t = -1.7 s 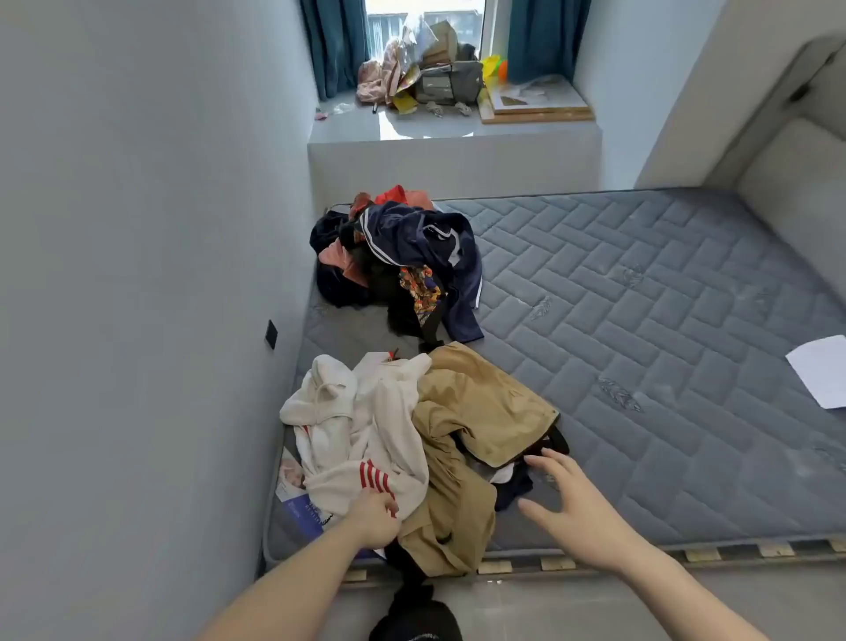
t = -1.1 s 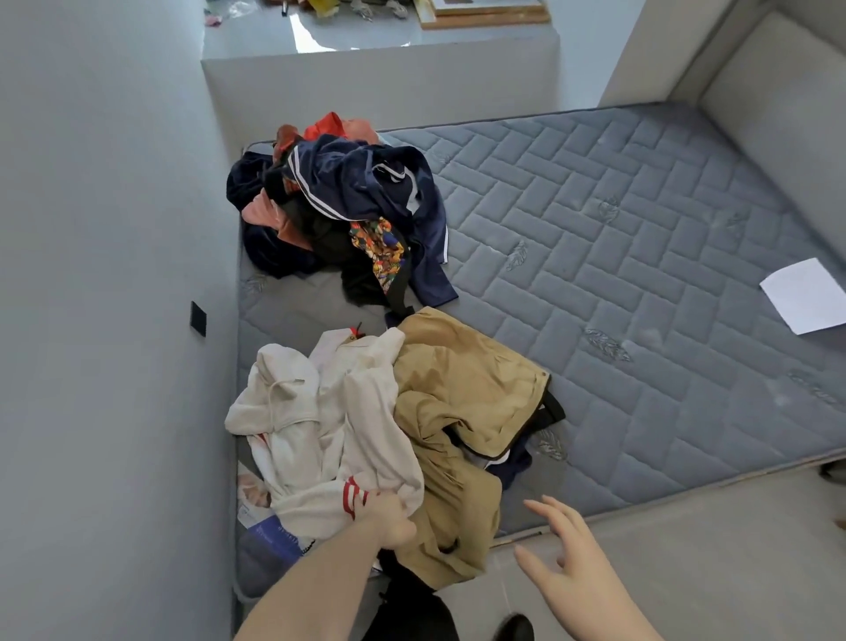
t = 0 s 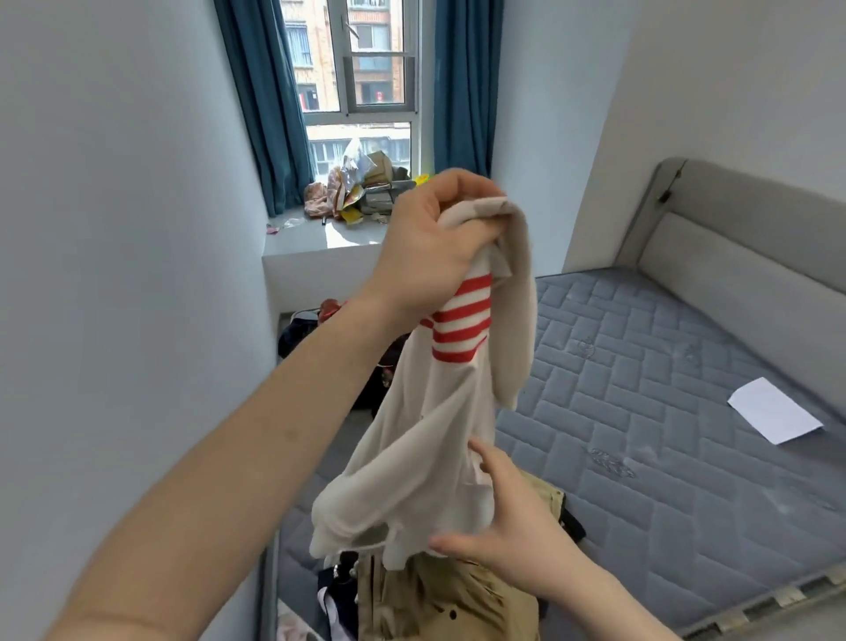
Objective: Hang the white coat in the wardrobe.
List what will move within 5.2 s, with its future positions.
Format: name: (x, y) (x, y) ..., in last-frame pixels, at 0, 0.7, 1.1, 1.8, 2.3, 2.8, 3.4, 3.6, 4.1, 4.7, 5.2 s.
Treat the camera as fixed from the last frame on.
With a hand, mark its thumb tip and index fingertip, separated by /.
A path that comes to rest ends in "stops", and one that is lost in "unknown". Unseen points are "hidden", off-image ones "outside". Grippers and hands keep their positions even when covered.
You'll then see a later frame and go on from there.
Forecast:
white hooded coat with red stripes: (436, 410) (667, 454) outside outside hidden hidden hidden hidden hidden hidden hidden
left hand: (490, 221)/(496, 207) (647, 367)/(666, 354) (832, 381)/outside outside unknown
right hand: (427, 539)/(459, 428) (749, 351)/(724, 348) outside outside unknown

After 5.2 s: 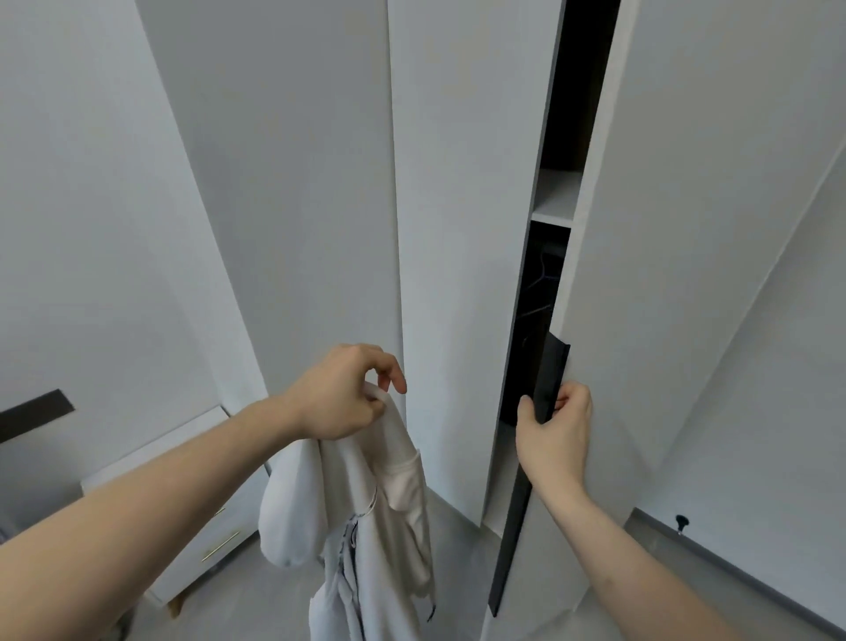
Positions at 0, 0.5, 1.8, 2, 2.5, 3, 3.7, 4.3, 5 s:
white hooded coat with red stripes: (357, 522) (358, 603) (363, 591) (368, 599) (281, 626) (339, 559) (383, 490) (341, 369) (315, 364)
white wardrobe door with black handle: (661, 311) (757, 308) (703, 444) stops
plain white wardrobe door: (463, 278) (463, 278) (463, 278) (463, 278) (463, 278) (463, 278) (463, 278) (464, 209) (440, 216)
left hand: (368, 396)/(403, 393) (375, 439)/(415, 434) (308, 511)/(342, 522) (339, 519)/(352, 516) (271, 366)/(268, 386) (350, 583)/(322, 506) (303, 399)/(308, 412) (359, 300)/(343, 315) (317, 286)/(299, 302)
right hand: (525, 395)/(546, 394) (558, 493)/(600, 438) (340, 392)/(321, 421) (360, 399)/(369, 428) (357, 506)/(390, 414) (357, 354)/(345, 360) (474, 363)/(475, 369) (495, 307)/(529, 296) (469, 293)/(480, 295)

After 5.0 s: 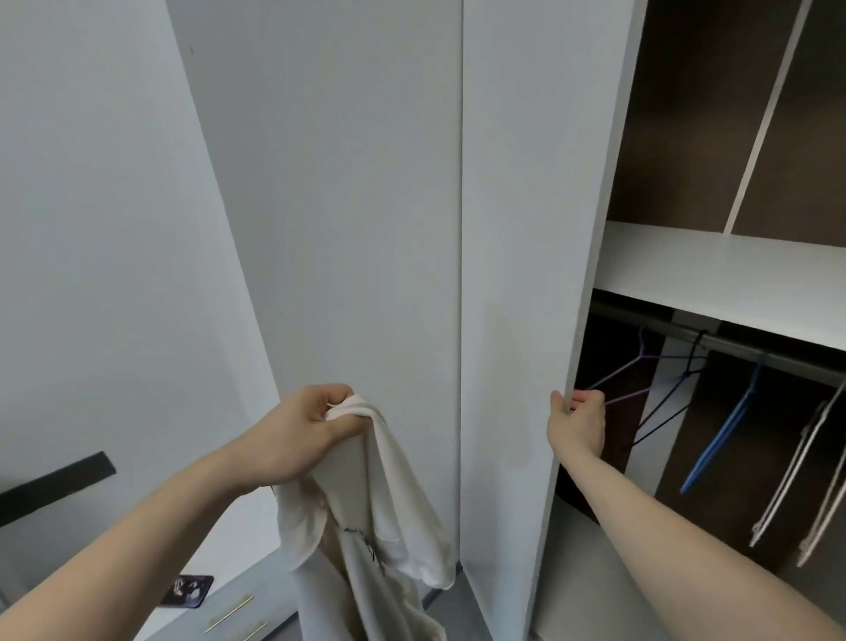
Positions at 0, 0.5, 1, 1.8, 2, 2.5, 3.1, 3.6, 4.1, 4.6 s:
white hooded coat with red stripes: (360, 535) (299, 605) (269, 576) (340, 552) (391, 549) (497, 518) (526, 492) (494, 477) (478, 492) (452, 574)
plain white wardrobe door: (529, 304) (462, 335) (413, 316) (390, 306) stops
peach wire hanger: (827, 509) (827, 509) (827, 509) (827, 509) (827, 509) (827, 509) outside (770, 424) (787, 428) (808, 474)
left hand: (369, 415)/(344, 430) (326, 450)/(299, 467) (294, 458)/(270, 472) (379, 423)/(358, 438) (419, 414)/(403, 426) (514, 398)/(494, 408) (549, 390)/(526, 398) (510, 395)/(493, 402) (492, 405)/(469, 410) (463, 445)/(440, 453)
right hand: (559, 392)/(573, 395) (451, 405)/(467, 409) (363, 389)/(376, 408) (531, 463)/(539, 458) (623, 463)/(648, 458) (756, 481)/(834, 493) (774, 530)/(791, 537) (718, 477)/(723, 472) (728, 476)/(729, 470) (713, 530)/(715, 517)

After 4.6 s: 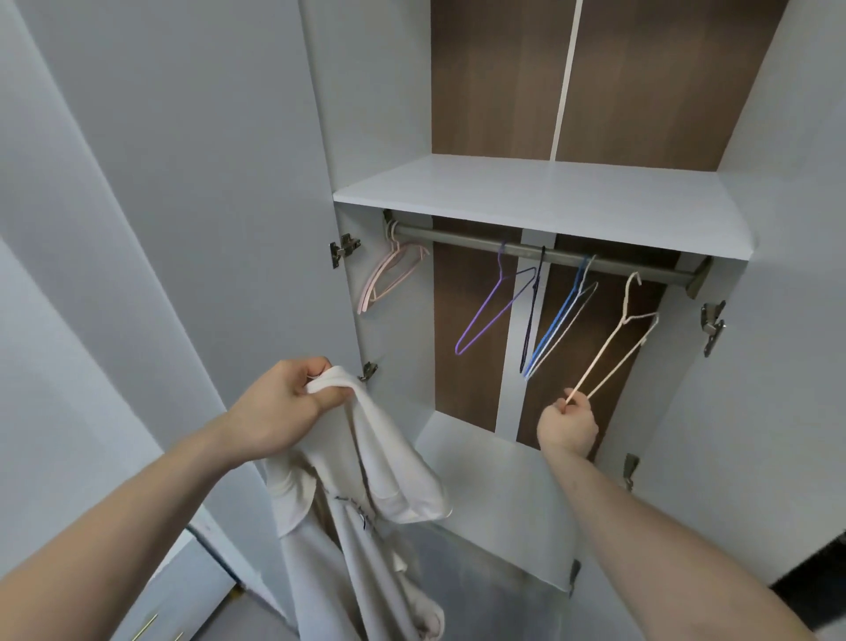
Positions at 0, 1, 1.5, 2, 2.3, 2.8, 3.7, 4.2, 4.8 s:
white hooded coat with red stripes: (357, 509) outside outside outside outside outside outside outside outside
peach wire hanger: (619, 344) (107, 490) outside outside outside outside outside outside outside
left hand: (347, 387)/(325, 401) (31, 607)/outside outside outside outside outside outside outside outside
right hand: (563, 404)/(564, 394) (234, 590)/(245, 581) (208, 556)/(230, 556) (237, 583)/(303, 545) (223, 581)/(297, 595) (186, 639)/outside (201, 613)/outside (205, 630)/outside (253, 555)/(235, 549)

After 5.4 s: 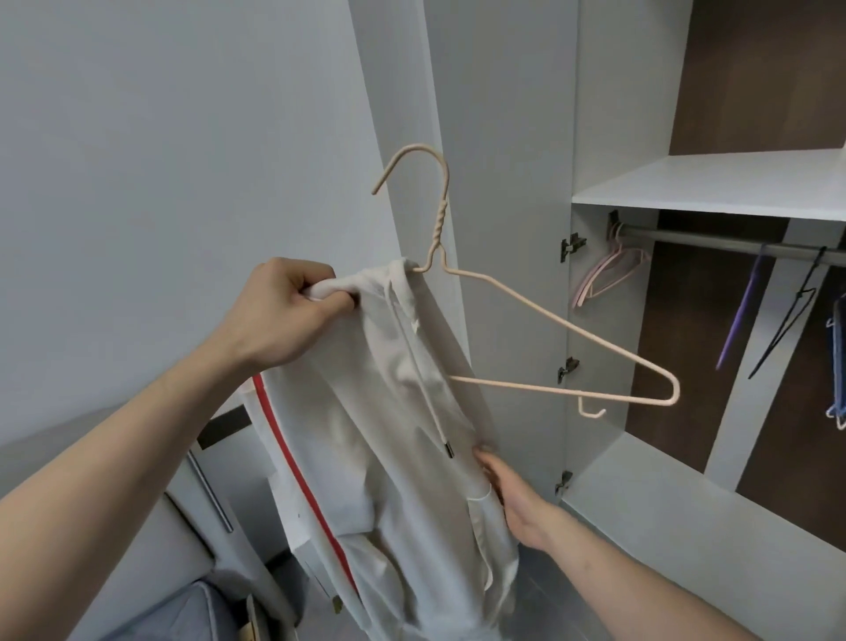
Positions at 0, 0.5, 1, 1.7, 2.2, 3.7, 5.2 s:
white hooded coat with red stripes: (390, 463) (399, 470) (444, 436) (422, 426) (477, 445) outside outside
peach wire hanger: (456, 317) (434, 358) (442, 384) (431, 275) (491, 281) outside outside
left hand: (346, 296)/(308, 310) (336, 331)/(303, 350) (346, 344)/(324, 349) (344, 306)/(326, 323) (423, 314)/(406, 333) (680, 342)/(697, 315) (762, 213)/(756, 191)
right hand: (467, 454)/(455, 464) (575, 379)/(563, 367) (608, 188)/(603, 204) (531, 327)/(538, 306) (584, 357)/(617, 393) outside outside

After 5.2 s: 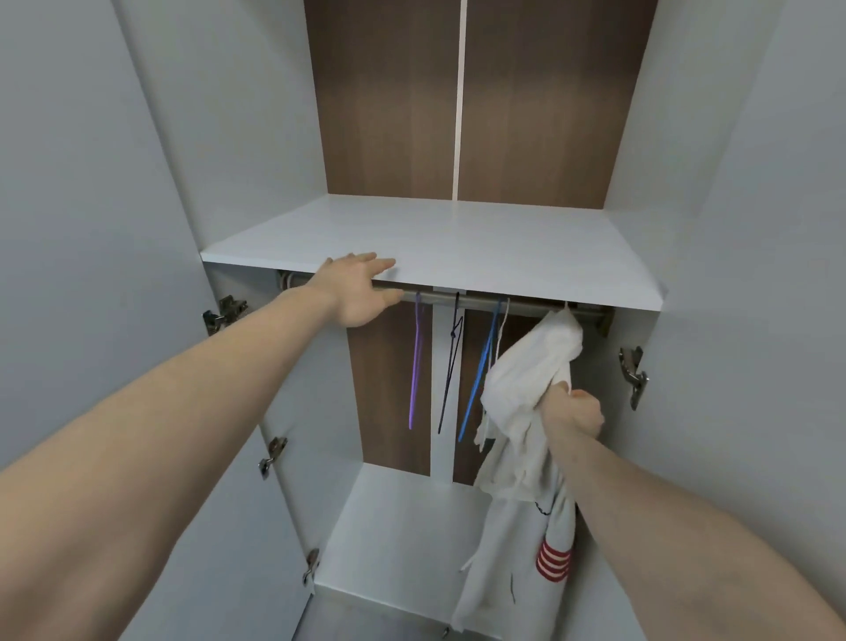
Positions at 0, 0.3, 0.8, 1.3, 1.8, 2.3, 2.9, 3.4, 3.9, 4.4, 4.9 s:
white hooded coat with red stripes: (526, 476) (532, 480) (543, 481) (537, 470) (541, 454) stops
white wire hanger: (498, 350) (498, 350) (498, 350) (498, 350) (506, 356) (498, 377) (501, 361) (492, 389) (490, 418) (503, 416) (498, 377)
left hand: (398, 288)/(391, 258) (382, 289)/(383, 270) (380, 303)/(379, 267) (380, 306)/(379, 268) (378, 307)/(379, 269) (377, 307)/(378, 269) (363, 360)/(378, 296) (317, 555)/(331, 478) outside/(288, 594) outside/(285, 556) (283, 571)/(299, 487)
right hand: (564, 390)/(553, 406) (570, 383)/(561, 399) (571, 399)/(575, 412) (544, 424)/(574, 405) (493, 380)/(506, 367) (474, 415)/(473, 421) (485, 414)/(472, 419) (477, 464)/(466, 471) (487, 526)/(469, 529) (493, 529)/(479, 534) (494, 454)/(482, 457)

